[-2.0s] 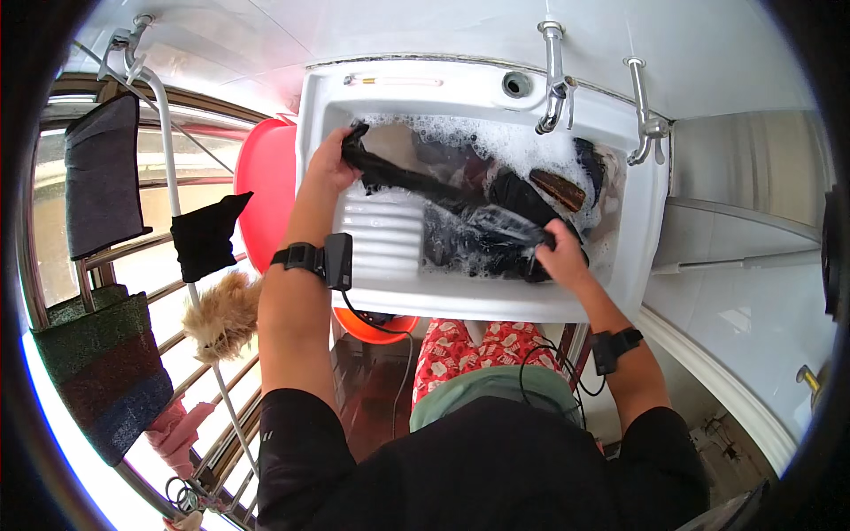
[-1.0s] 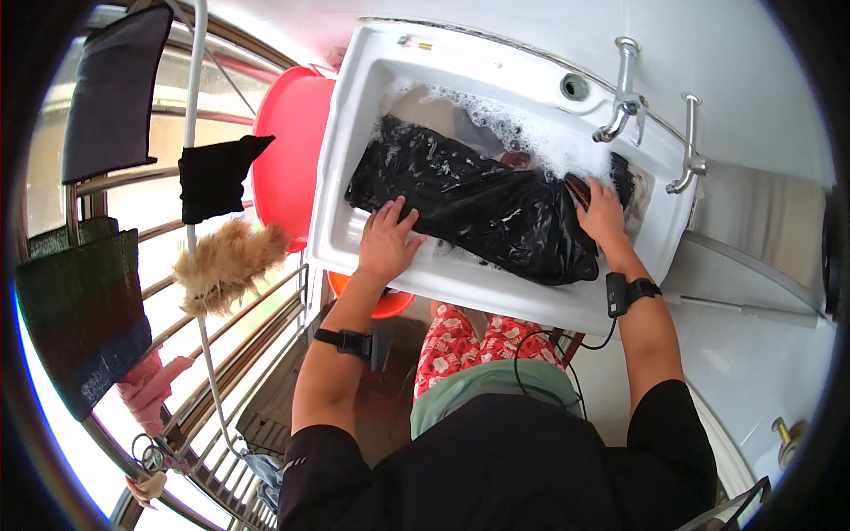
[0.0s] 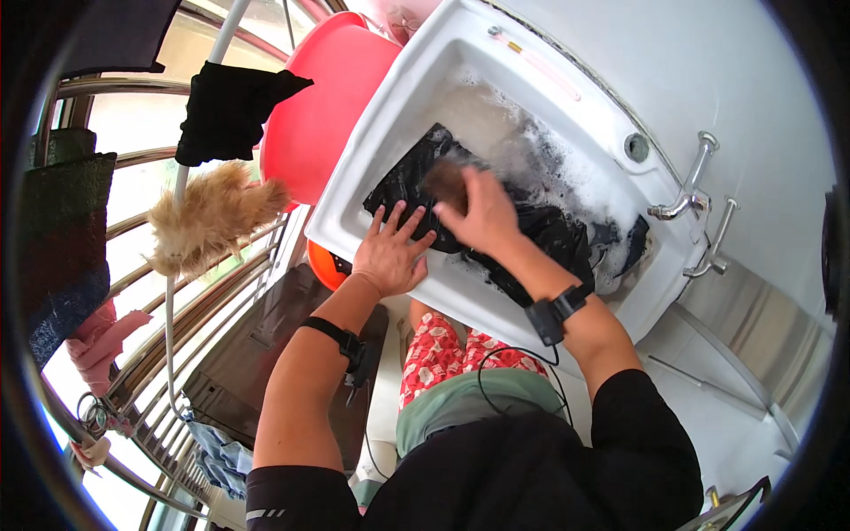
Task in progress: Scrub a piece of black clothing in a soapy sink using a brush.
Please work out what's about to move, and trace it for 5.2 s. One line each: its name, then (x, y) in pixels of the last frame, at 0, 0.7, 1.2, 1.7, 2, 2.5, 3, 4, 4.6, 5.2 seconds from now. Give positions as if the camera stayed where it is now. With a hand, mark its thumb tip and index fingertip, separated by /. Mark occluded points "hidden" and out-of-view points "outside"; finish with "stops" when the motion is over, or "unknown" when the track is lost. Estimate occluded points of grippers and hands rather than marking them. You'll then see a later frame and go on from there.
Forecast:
black drawstring trousers: (511, 219) (467, 219) (465, 224) (475, 215) (491, 205) (478, 245) (468, 232) (467, 217) (472, 209) (462, 222)
brown wooden scrub brush: (449, 185) (443, 134) (436, 148) (499, 116) (403, 214) (412, 177) (443, 151) (458, 133) (484, 122) (437, 144)
right hand: (448, 201)/(471, 166) (444, 157)/(464, 123) (441, 177)/(453, 136) (491, 139)/(504, 107) (420, 225)/(407, 194) (424, 200)/(412, 174) (447, 179)/(439, 148) (457, 160)/(456, 130) (479, 142)/(488, 115) (440, 168)/(437, 137)

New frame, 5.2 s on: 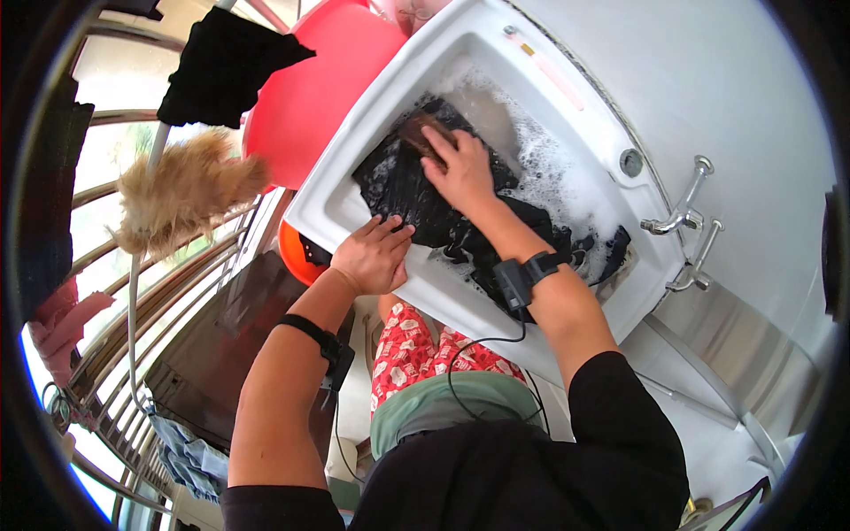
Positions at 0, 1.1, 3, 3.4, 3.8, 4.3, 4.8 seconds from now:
black drawstring trousers: (445, 219) (449, 230) (448, 213) (457, 208) (447, 171) (436, 208) (448, 223)
brown wooden scrub brush: (426, 137) (423, 158) (472, 156) (475, 141) (442, 204) (448, 161) (413, 139)
right hand: (427, 162)/(428, 129) (426, 184)/(427, 150) (468, 182)/(482, 148) (470, 162)/(476, 131) (448, 226)/(442, 194) (444, 189)/(454, 158) (410, 165)/(414, 130)

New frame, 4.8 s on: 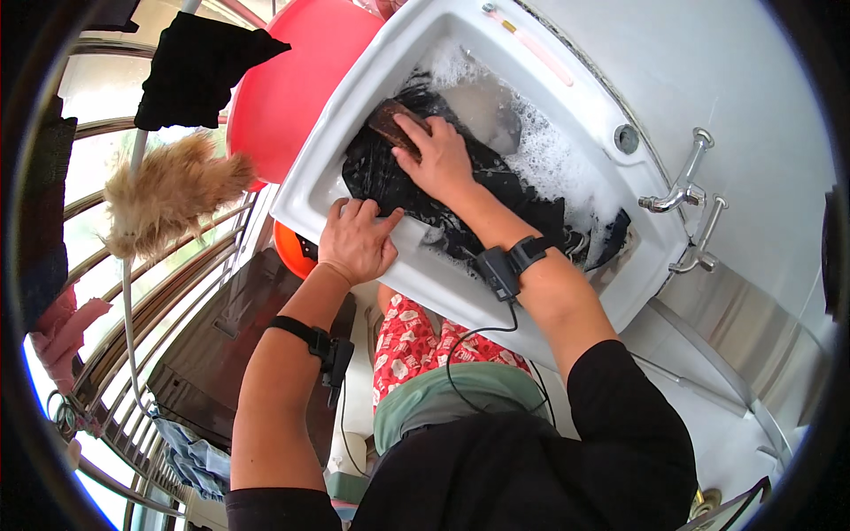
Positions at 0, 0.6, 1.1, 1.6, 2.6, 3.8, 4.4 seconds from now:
black drawstring trousers: (438, 210) (450, 194) (444, 193) (446, 168) (436, 193) (473, 173) (440, 183)
brown wooden scrub brush: (397, 126) (487, 120) (425, 106) (422, 208) (453, 157) (378, 143) (462, 155)
left hand: (383, 241)/(393, 213) (386, 245)/(398, 216) (389, 262)/(392, 229) (391, 261)/(395, 229) (391, 257)/(392, 226) (389, 253)/(398, 209) (389, 247)/(397, 217)
right hand: (396, 152)/(398, 116) (481, 145)/(494, 116) (428, 126)/(426, 93) (427, 230)/(425, 198) (452, 181)/(455, 150) (381, 163)/(396, 125) (460, 181)/(467, 148)

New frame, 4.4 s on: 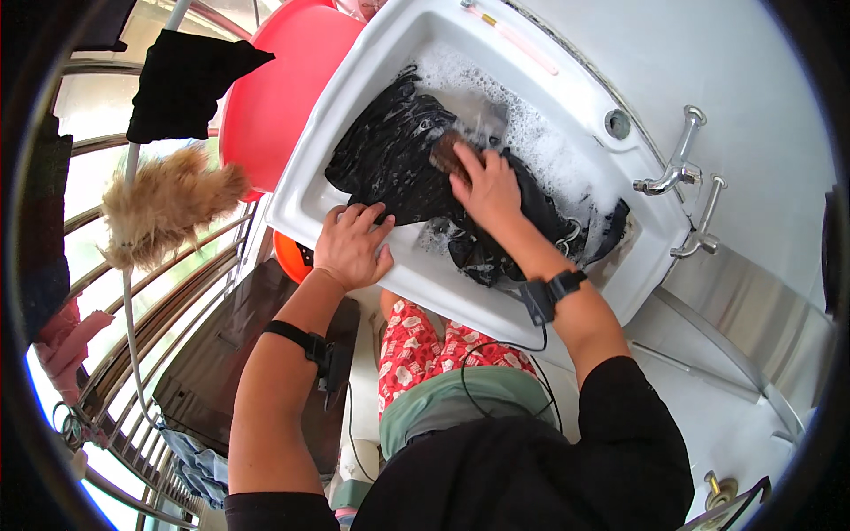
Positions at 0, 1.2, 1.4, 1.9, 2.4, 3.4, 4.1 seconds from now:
black drawstring trousers: (432, 183) (465, 189) (466, 192) (474, 195) (424, 191) (454, 214) (459, 222)
brown wooden scrub brush: (453, 154) (497, 225) (543, 244) (525, 235) (449, 155) (533, 227) (559, 209)
left hand: (384, 251)/(390, 220) (374, 248)/(380, 227) (375, 241)/(382, 222) (434, 181)/(437, 143) (346, 205)/(374, 184) (361, 222)/(371, 217) (365, 200)/(365, 191)
right hand: (453, 180)/(457, 147) (493, 248)/(502, 216) (534, 265)/(549, 236) (512, 259)/(533, 230) (439, 178)/(456, 147) (518, 244)/(540, 221) (539, 222)/(564, 204)

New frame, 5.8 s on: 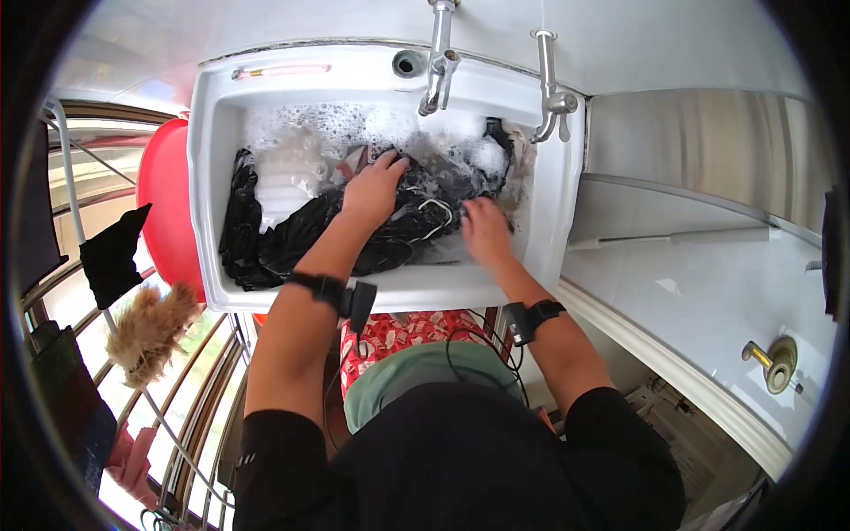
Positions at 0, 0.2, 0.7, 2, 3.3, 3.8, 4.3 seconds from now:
black drawstring trousers: (392, 232) (390, 226) (368, 225) (374, 260) hidden hidden hidden
left hand: (390, 183)/(401, 159) (382, 182)/(395, 168) (321, 220)/(329, 190) (115, 150)/(117, 140) unknown
right hand: (463, 223)/(464, 199) (434, 227)/(439, 207) (442, 220)/(438, 195) (600, 223)/(579, 200) unknown

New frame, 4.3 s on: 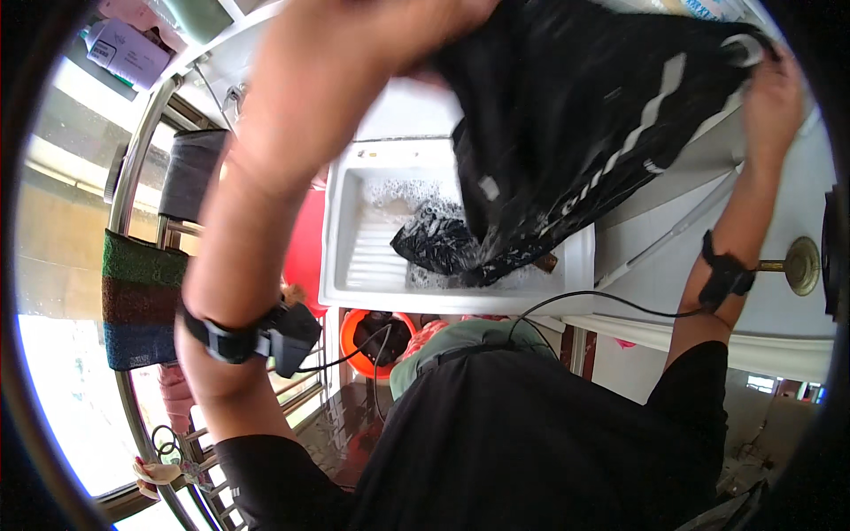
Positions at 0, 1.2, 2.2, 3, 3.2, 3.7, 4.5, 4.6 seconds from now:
black drawstring trousers: (558, 133) (431, 228) (433, 235) (418, 235) (411, 244) (413, 258) stops
brown wooden scrub brush: (546, 263) hidden hidden (461, 194) (456, 203) (382, 227) (379, 224) (385, 220)
left hand: (465, 27)/(444, 22) (345, 258)/(335, 253) (405, 296)/(402, 287) stops

